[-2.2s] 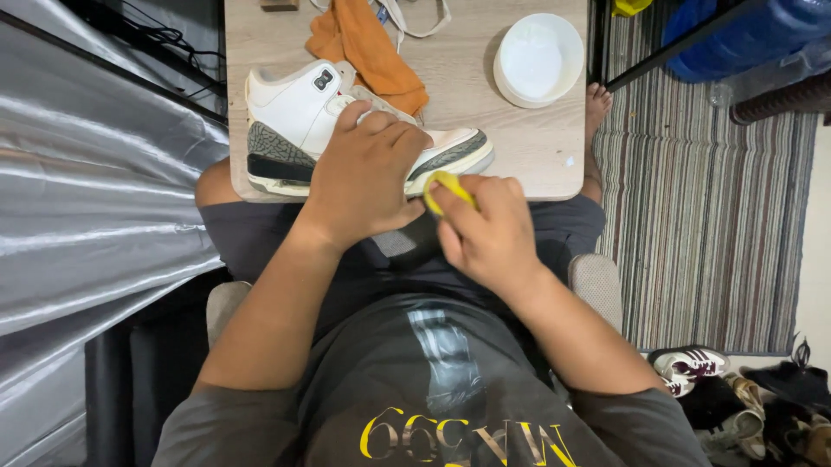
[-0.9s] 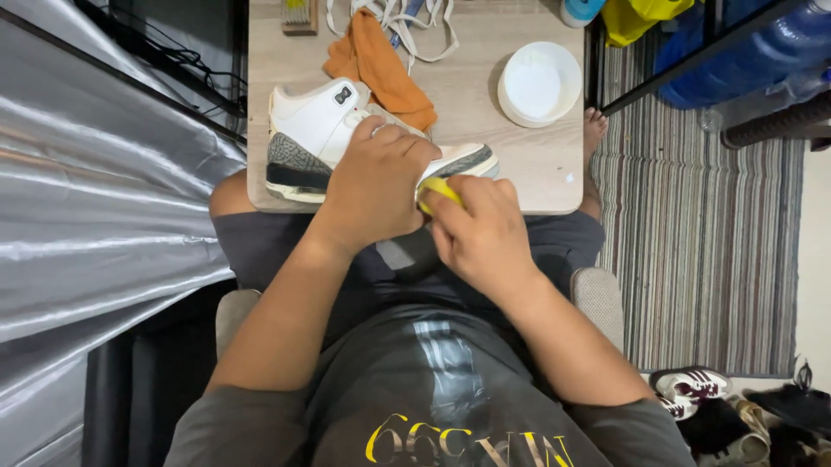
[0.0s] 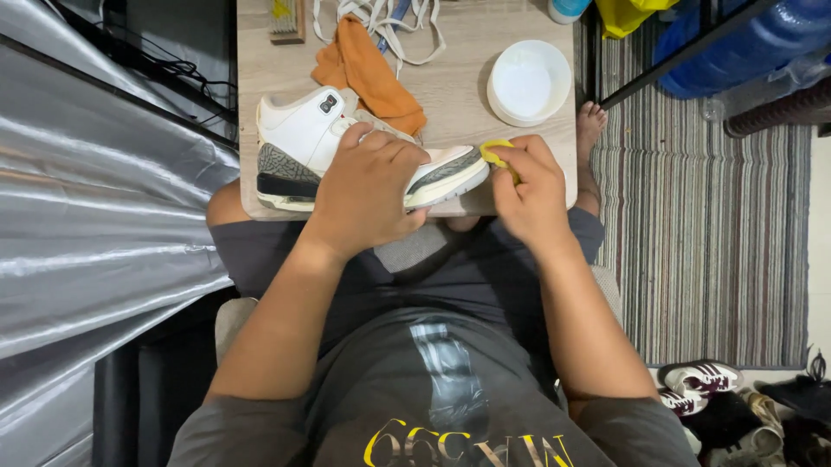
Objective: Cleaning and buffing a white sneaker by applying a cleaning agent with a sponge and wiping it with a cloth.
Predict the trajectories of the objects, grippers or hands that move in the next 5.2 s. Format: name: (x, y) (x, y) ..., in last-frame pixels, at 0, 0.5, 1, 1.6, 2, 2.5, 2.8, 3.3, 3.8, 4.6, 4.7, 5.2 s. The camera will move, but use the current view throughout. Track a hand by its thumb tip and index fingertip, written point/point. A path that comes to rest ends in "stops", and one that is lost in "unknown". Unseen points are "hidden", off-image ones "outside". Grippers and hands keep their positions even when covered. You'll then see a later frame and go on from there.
round yellow sponge: (496, 152) (495, 153) (494, 155) (479, 174) (447, 188) (421, 201) (423, 205) (458, 190) (481, 184) (452, 192) (466, 182) (466, 178)
left hand: (423, 213)/(423, 164) (424, 213)/(424, 161) (424, 213)/(422, 163) (424, 210)/(422, 163) (426, 207)/(423, 165) (414, 191)/(420, 164) (419, 193)/(422, 163) (422, 204)/(424, 161) stops
right hand: (504, 163)/(486, 152) (501, 161)/(486, 153) (500, 163)/(487, 155) (486, 189)/(471, 171) (450, 204)/(436, 185) (422, 216)/(405, 202) (425, 222)/(409, 210) (459, 206)/(447, 189) (485, 198)/(472, 183) (455, 209)/(438, 191) (474, 200)/(456, 181) (475, 196)/(457, 177)

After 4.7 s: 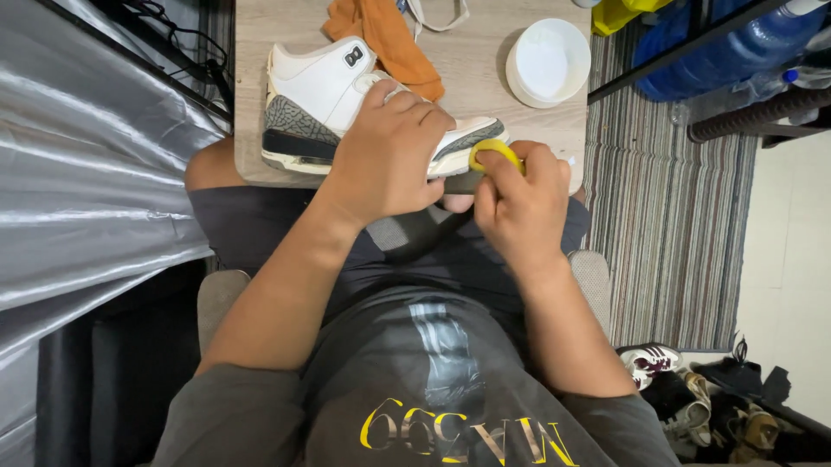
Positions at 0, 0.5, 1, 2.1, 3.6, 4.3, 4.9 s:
white sneaker with gray trim: (367, 121) (367, 119) (366, 121) (366, 120) (364, 137) (366, 133) (373, 131)
round yellow sponge: (493, 156) (494, 151) (477, 155) (450, 175) (483, 37) stops
orange cloth: (386, 42) (386, 42) (386, 42) (386, 42) (372, 30) (607, 120) (529, 161)
left hand: (437, 177)/(445, 132) (439, 176)/(446, 128) (438, 175)/(444, 131) (431, 174)/(441, 133) (433, 194)/(443, 151) (458, 205)/(437, 148) (436, 186)/(443, 148)
right hand: (497, 175)/(482, 153) (499, 171)/(484, 150) (473, 171)/(461, 158) (448, 191)/(432, 181) (411, 78)/(439, 64) (683, 149)/(703, 13) (524, 152)/(541, 130)

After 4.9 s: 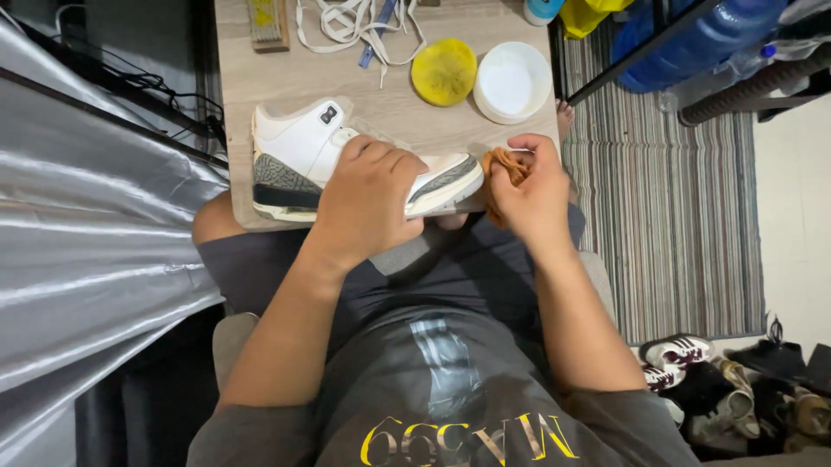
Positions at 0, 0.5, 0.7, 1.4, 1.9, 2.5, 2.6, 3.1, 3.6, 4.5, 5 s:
orange cloth: (504, 176) (499, 181) (506, 173) (473, 180) (494, 168) (475, 185) (482, 178) (494, 172) (489, 178) (466, 177) (473, 176)
right hand: (500, 168)/(513, 146) (495, 181)/(485, 153) (500, 168)/(502, 141) (475, 183)/(464, 172) (498, 169)/(495, 149) (464, 182)/(457, 176) (481, 171)/(474, 166) (495, 163)/(498, 153) (490, 164)/(487, 156) (450, 186)/(444, 174) (471, 177)/(465, 165)

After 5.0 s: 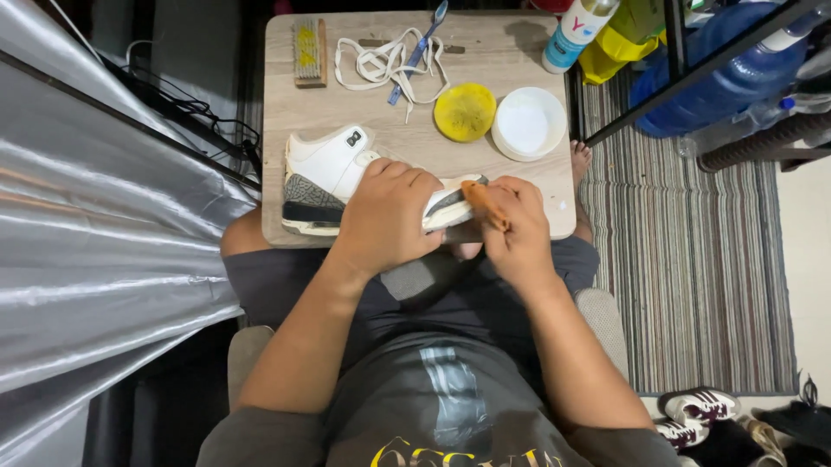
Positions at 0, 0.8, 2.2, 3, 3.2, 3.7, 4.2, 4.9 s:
orange cloth: (486, 206) (440, 229) (479, 216) (471, 213) (475, 211) (477, 209) (488, 200) (481, 206)
left hand: (446, 231)/(435, 196) (431, 218)/(430, 198) (442, 227)/(435, 193) (432, 223)/(432, 192) (434, 226)/(432, 192) (431, 234)/(432, 194) (442, 229)/(432, 192) (437, 230)/(433, 195)
right hand: (485, 208)/(480, 197) (438, 230)/(446, 233) (482, 198)/(488, 191) (445, 228)/(441, 219) (447, 231)/(453, 214) (454, 225)/(448, 205) (494, 197)/(486, 189) (478, 204)/(471, 201)

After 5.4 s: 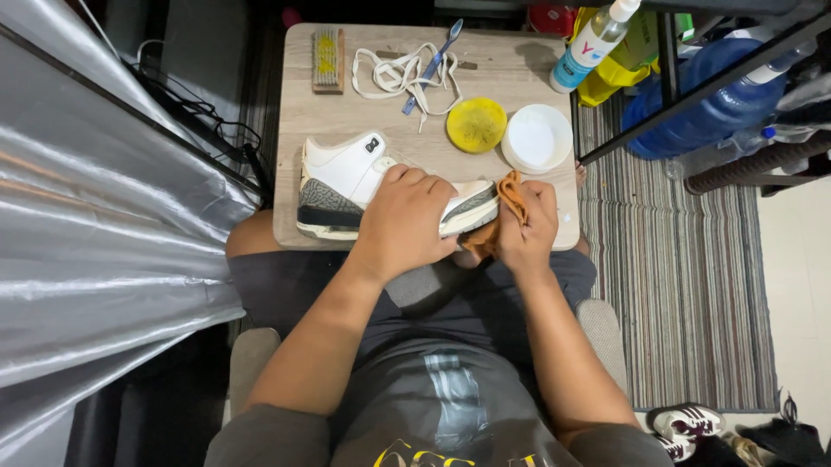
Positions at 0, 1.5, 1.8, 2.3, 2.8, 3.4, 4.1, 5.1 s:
orange cloth: (504, 208) (512, 211) (516, 196) (518, 193) (510, 202) (502, 208) (487, 207) (484, 204)
left hand: (457, 237)/(448, 199) (448, 226)/(446, 197) (456, 232)/(445, 197) (452, 231)/(447, 198) (457, 232)/(446, 199) (457, 224)/(446, 198) (453, 228)/(447, 192) (426, 240)/(444, 180)
right hand: (509, 195)/(505, 193) (460, 249)/(458, 229) (499, 213)/(497, 206) (496, 223)/(488, 206) (492, 221)/(480, 214) (482, 256)/(473, 222) (465, 252)/(451, 227) (462, 235)/(454, 220)

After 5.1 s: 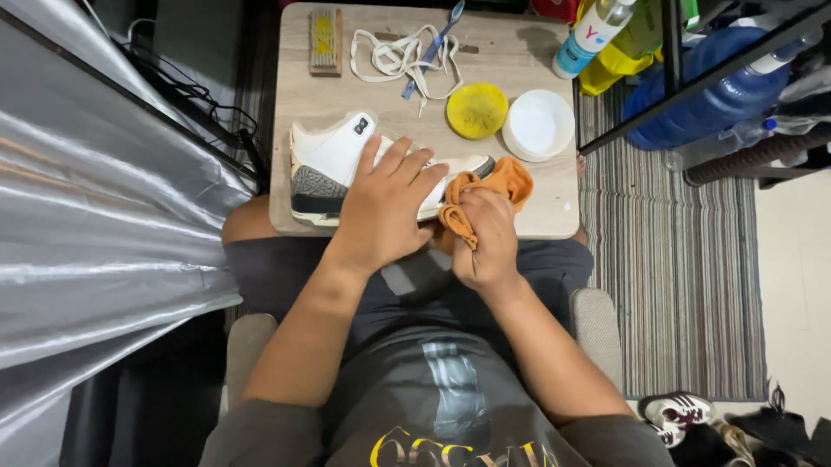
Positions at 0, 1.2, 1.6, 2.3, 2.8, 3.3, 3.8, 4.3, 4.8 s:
left hand: (425, 230)/(444, 169) (441, 218)/(440, 171) (427, 219)/(436, 169) (425, 213)/(438, 170) (436, 218)/(440, 172) (430, 220)/(438, 176) (440, 219)/(441, 179) (420, 222)/(439, 181) (420, 209)/(440, 173)
right hand: (461, 225)/(453, 210) (434, 239)/(429, 214) (454, 214)/(443, 200) (429, 224)/(426, 213) (483, 187)/(480, 181) (459, 201)/(446, 206) (473, 192)/(467, 193) (447, 228)/(439, 216) (443, 229)/(440, 214)

